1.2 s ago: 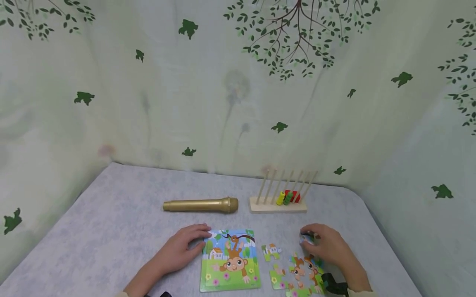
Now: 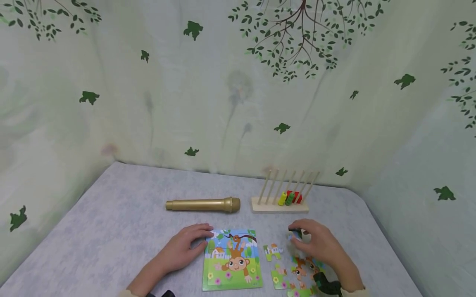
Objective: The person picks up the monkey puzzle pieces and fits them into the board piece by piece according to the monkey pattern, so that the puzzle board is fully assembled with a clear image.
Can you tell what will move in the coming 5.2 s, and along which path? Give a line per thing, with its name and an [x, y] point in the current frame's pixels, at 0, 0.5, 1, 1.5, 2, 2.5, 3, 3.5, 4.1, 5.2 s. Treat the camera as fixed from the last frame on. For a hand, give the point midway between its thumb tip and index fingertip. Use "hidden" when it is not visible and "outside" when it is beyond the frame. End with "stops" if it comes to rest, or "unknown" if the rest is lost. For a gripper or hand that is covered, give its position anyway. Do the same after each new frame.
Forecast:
blue sky and branch puzzle piece: [295, 236] [286, 234] [273, 234] [258, 237] [253, 238] [247, 240] stops
house and fence puzzle piece: [273, 251] [273, 251] [273, 251] [273, 251] [273, 251] [273, 251] [273, 251] [273, 251] [273, 249] [267, 241]
right hand: [282, 234] [273, 232] [261, 233] [245, 237] [241, 238] [233, 239] [237, 238] [262, 243] [267, 247] [261, 243]

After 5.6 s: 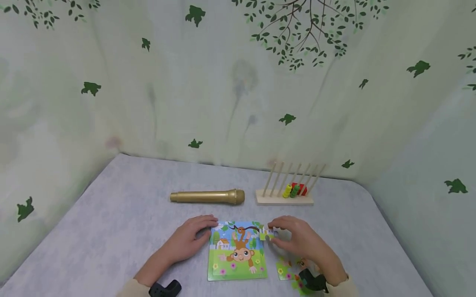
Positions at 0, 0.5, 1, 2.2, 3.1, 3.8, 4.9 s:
house and fence puzzle piece: [267, 233] [262, 230] [253, 229] [243, 226] [232, 236] [224, 245] [221, 248]
right hand: [261, 235] [256, 230] [247, 230] [237, 228] [228, 238] [220, 244] [216, 250]

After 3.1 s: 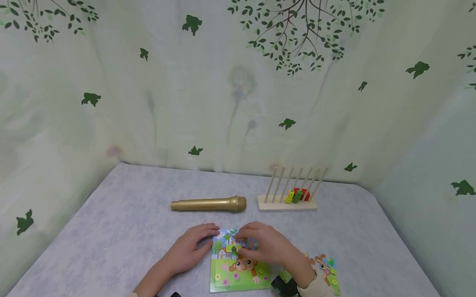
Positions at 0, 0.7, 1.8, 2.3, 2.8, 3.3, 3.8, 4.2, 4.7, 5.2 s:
house and fence puzzle piece: [234, 244] [226, 253] stops
right hand: [229, 246] [222, 253] [218, 258] [217, 259] [217, 259] [217, 257] [219, 259] [222, 247] [250, 242] [268, 240]

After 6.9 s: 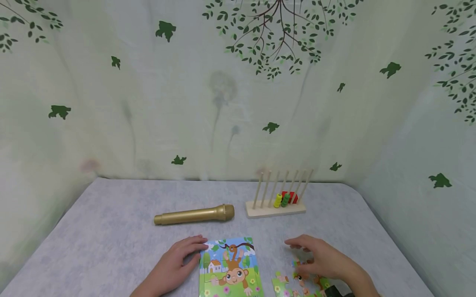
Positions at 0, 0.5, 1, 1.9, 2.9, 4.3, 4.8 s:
monkey face puzzle piece: [300, 276] [300, 276] [301, 272] [299, 265] [291, 260] [271, 248] [263, 252]
right hand: [282, 255] [287, 264] [288, 264] [288, 263] [282, 258] [265, 243] [255, 249]

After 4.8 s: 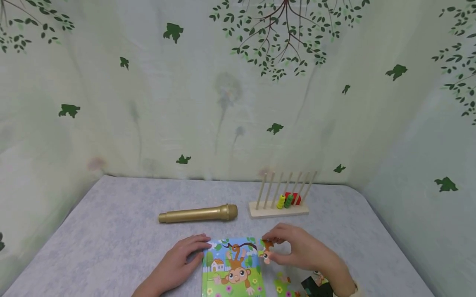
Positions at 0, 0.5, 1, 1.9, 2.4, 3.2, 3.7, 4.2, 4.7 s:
monkey face puzzle piece: [266, 252] [258, 256] [251, 260] [240, 268] [235, 271] stops
right hand: [258, 249] [249, 252] [245, 255] [234, 262] [227, 268] stops

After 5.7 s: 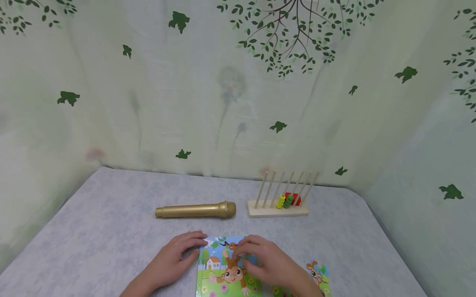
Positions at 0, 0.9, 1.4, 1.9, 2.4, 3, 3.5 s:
right hand: [231, 260] [259, 250] [273, 244] [286, 242] [294, 246] [301, 259] [298, 262]

